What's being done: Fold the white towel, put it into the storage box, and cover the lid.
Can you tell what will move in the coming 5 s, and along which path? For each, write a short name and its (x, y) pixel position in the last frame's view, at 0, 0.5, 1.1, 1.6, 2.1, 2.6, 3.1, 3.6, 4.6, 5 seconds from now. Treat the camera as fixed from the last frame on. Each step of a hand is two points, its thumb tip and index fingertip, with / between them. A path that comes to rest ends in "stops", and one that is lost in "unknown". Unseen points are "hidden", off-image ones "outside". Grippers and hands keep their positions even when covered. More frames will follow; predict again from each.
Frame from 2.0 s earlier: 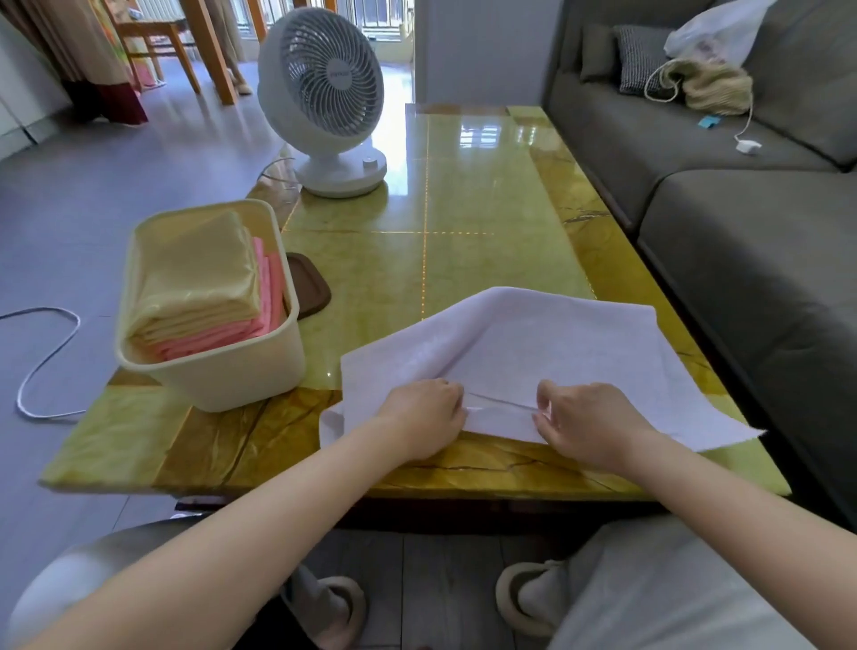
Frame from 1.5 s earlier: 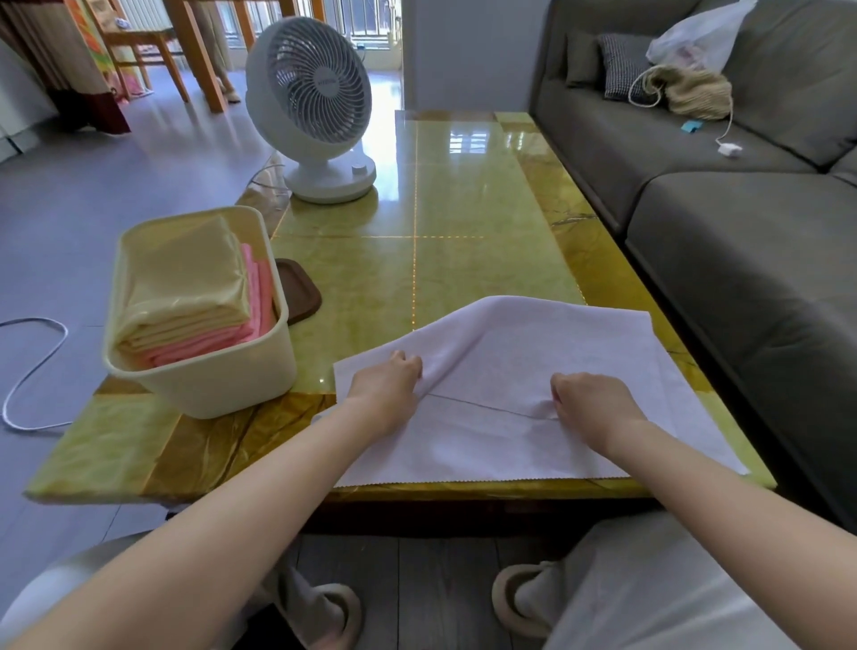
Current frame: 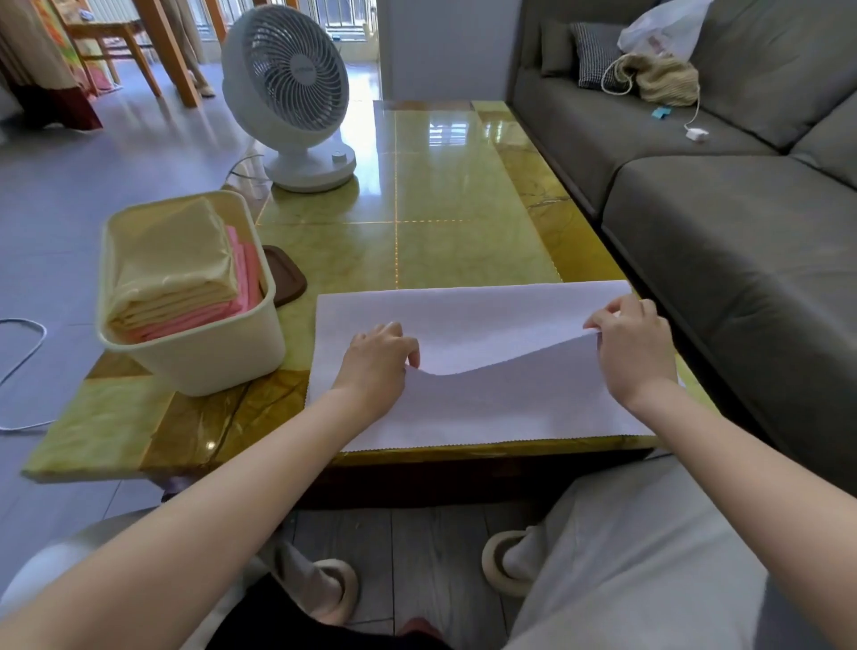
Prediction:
white towel: (489, 362) (495, 366) (494, 374) (472, 359) (464, 363) (470, 363) (471, 368) (472, 363) (475, 376) (477, 331)
left hand: (394, 351)/(415, 353) (382, 388)/(410, 385) (410, 435)/(411, 432) (383, 421)/(403, 414) (405, 421)/(415, 406) (445, 414)/(440, 408) (449, 424)/(440, 413) (434, 349)/(438, 329) (401, 305)/(408, 293) (385, 271)/(401, 268)
right hand: (614, 339)/(596, 323) (617, 396)/(596, 388) (615, 410)/(601, 402) (581, 397)/(569, 391) (634, 408)/(618, 402) (672, 419)/(652, 410) (677, 437)/(658, 423) (504, 357)/(489, 334) (527, 303)/(536, 300) (564, 265)/(558, 264)

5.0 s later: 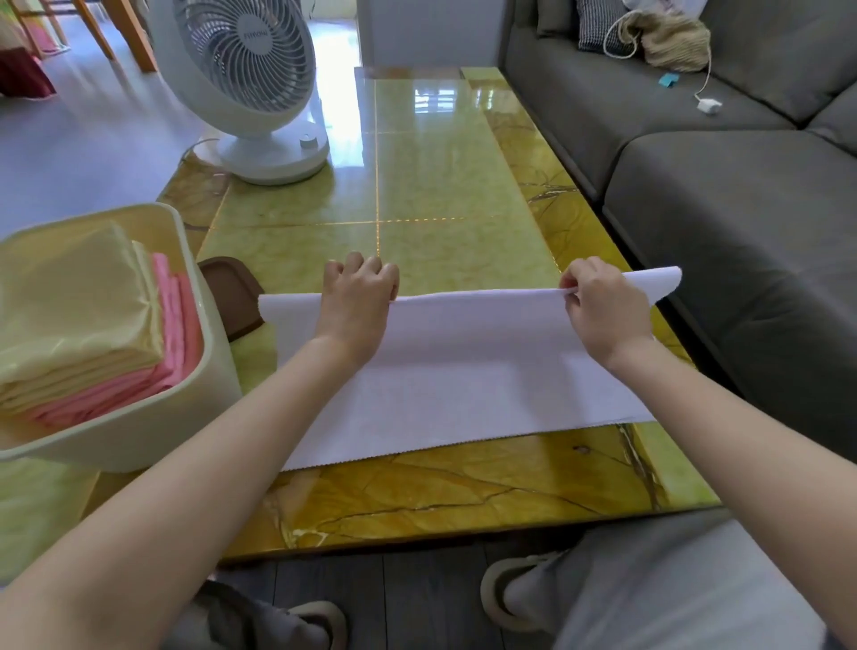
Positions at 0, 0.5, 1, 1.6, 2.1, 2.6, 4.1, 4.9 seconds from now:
white towel: (475, 369) (486, 393) (493, 396) (491, 399) (498, 393) (498, 394) (559, 407) (544, 411)
left hand: (363, 297)/(383, 294) (371, 448)/(401, 435) (402, 421)/(417, 411) (406, 411)/(408, 397) (339, 402)/(322, 368) (323, 418)/(273, 393) (452, 405)/(451, 390) (391, 400)/(392, 363)
right hand: (579, 288)/(571, 286) (616, 397)/(609, 396) (624, 405)/(610, 403) (486, 407)/(461, 383) (414, 405)/(414, 364) (386, 408)/(400, 359) (478, 409)/(476, 418) (457, 410)/(448, 371)

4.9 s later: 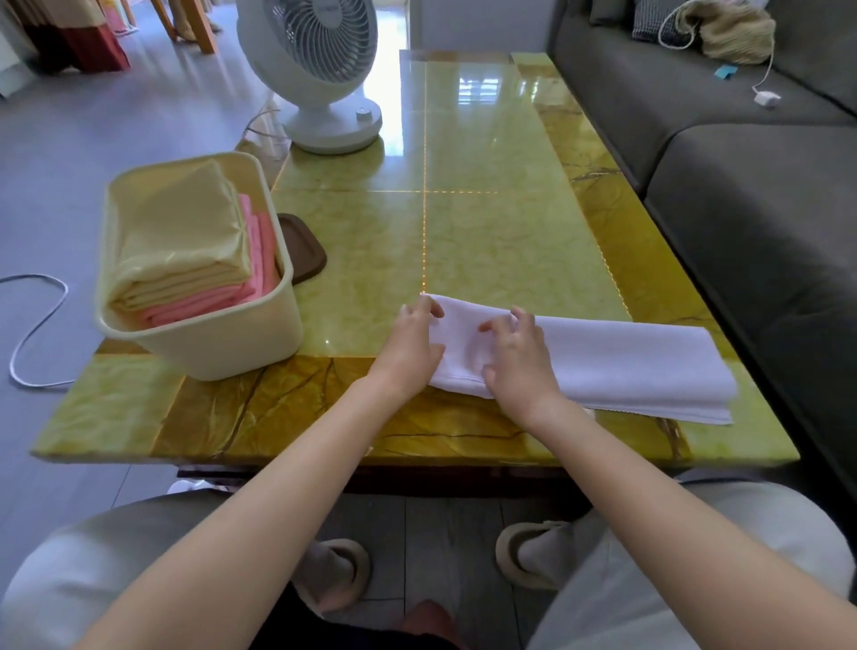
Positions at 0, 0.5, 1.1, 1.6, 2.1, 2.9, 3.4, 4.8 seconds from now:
white towel: (576, 362) (476, 359) (458, 358) (462, 364) (467, 365) (472, 365) (471, 366) (430, 351)
left hand: (434, 342)/(437, 310) (322, 365)/(335, 318) (505, 385)/(501, 364) (501, 383)/(506, 367) (502, 389)/(501, 375) (500, 376)/(509, 352) (520, 379)/(508, 342) (491, 336)/(510, 328)
right hand: (494, 358)/(487, 323) (389, 366)/(397, 324) (591, 397)/(565, 366) (617, 372)/(602, 365) (617, 407)/(611, 392) (542, 373)/(543, 350) (588, 396)/(643, 368) (516, 329)/(532, 291)

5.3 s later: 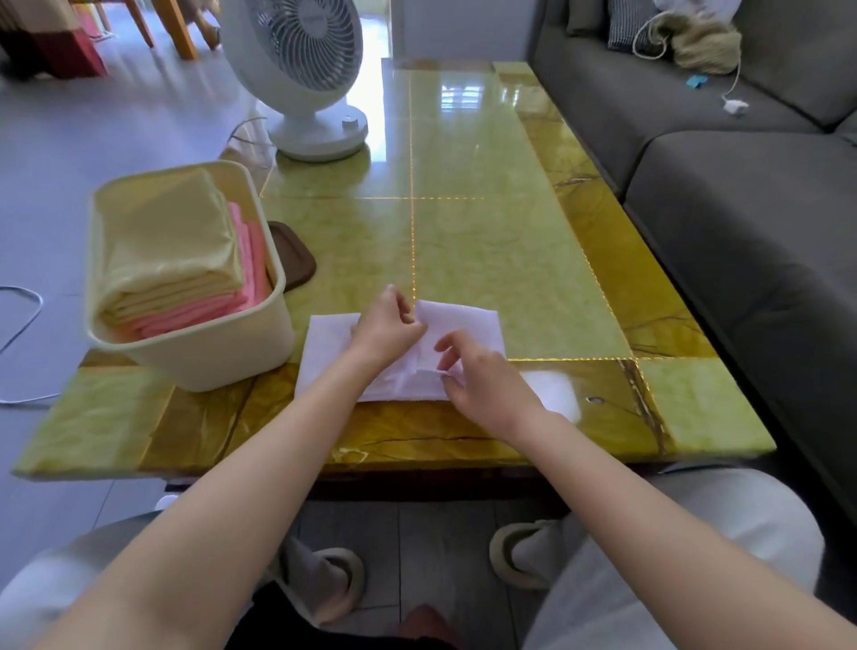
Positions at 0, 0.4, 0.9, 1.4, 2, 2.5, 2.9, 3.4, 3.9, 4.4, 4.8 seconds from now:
white towel: (406, 354) (402, 354) (403, 361) (459, 344) (494, 347) (492, 345) (292, 167) (132, 233) (253, 207) (394, 179) (394, 179)
cream plastic storage box: (190, 281) (190, 281) (190, 281) (190, 281) (190, 281) (190, 281) (190, 281) (190, 281) (293, 271) (421, 249) (416, 241)
brown box lid: (291, 255) (291, 255) (291, 255) (291, 255) (291, 255) (291, 255) (291, 255) (291, 255) (291, 255) (291, 255) (224, 291)
left hand: (420, 321)/(409, 314) (401, 323)/(403, 317) (343, 355)/(311, 321) (438, 292)/(417, 268) (471, 354)/(488, 327) (456, 363)/(462, 340) (210, 223)/(205, 187) (80, 282)/(93, 277) (205, 248)/(213, 273) (328, 258)/(338, 243) (244, 332)/(234, 310)
right hand: (448, 372)/(437, 346) (431, 379)/(412, 343) (410, 403)/(382, 377) (456, 343)/(435, 336) (538, 351)/(538, 374) (516, 337)/(524, 347) (338, 136)/(350, 100) (205, 243)/(235, 219) (326, 204)/(372, 206) (374, 268)/(394, 266) (361, 266)/(381, 276)

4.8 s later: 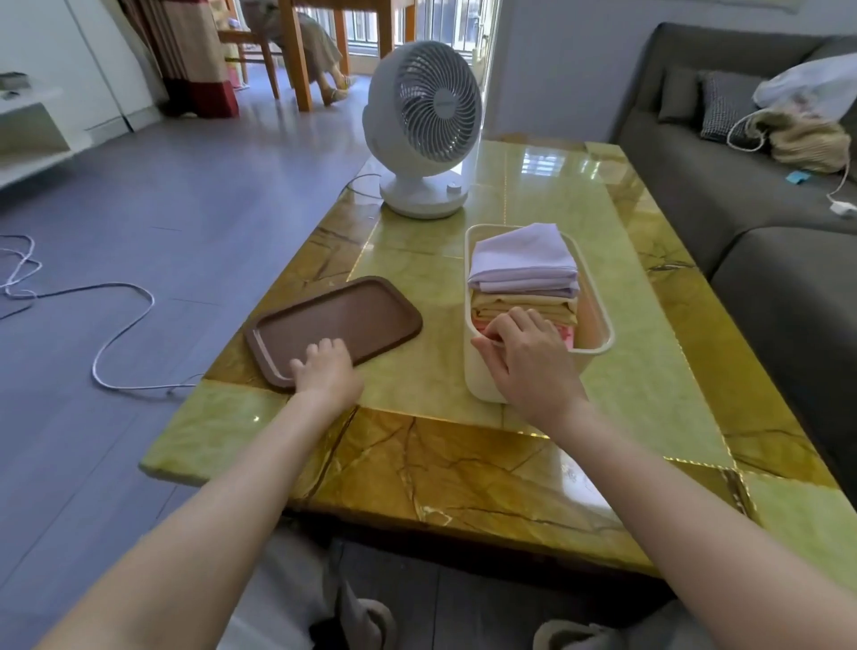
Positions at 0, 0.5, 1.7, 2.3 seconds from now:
cream plastic storage box: (533, 319) (534, 323) (542, 366) (542, 366)
brown box lid: (335, 330) (381, 386) (548, 302) (551, 304)
left hand: (346, 371)/(339, 348) (417, 498)/(413, 408) (611, 363)/(604, 331) (559, 336)/(540, 316)
right hand: (478, 335)/(491, 344) (537, 358)/(552, 353) (602, 380)/(600, 325) (602, 383)/(593, 326)

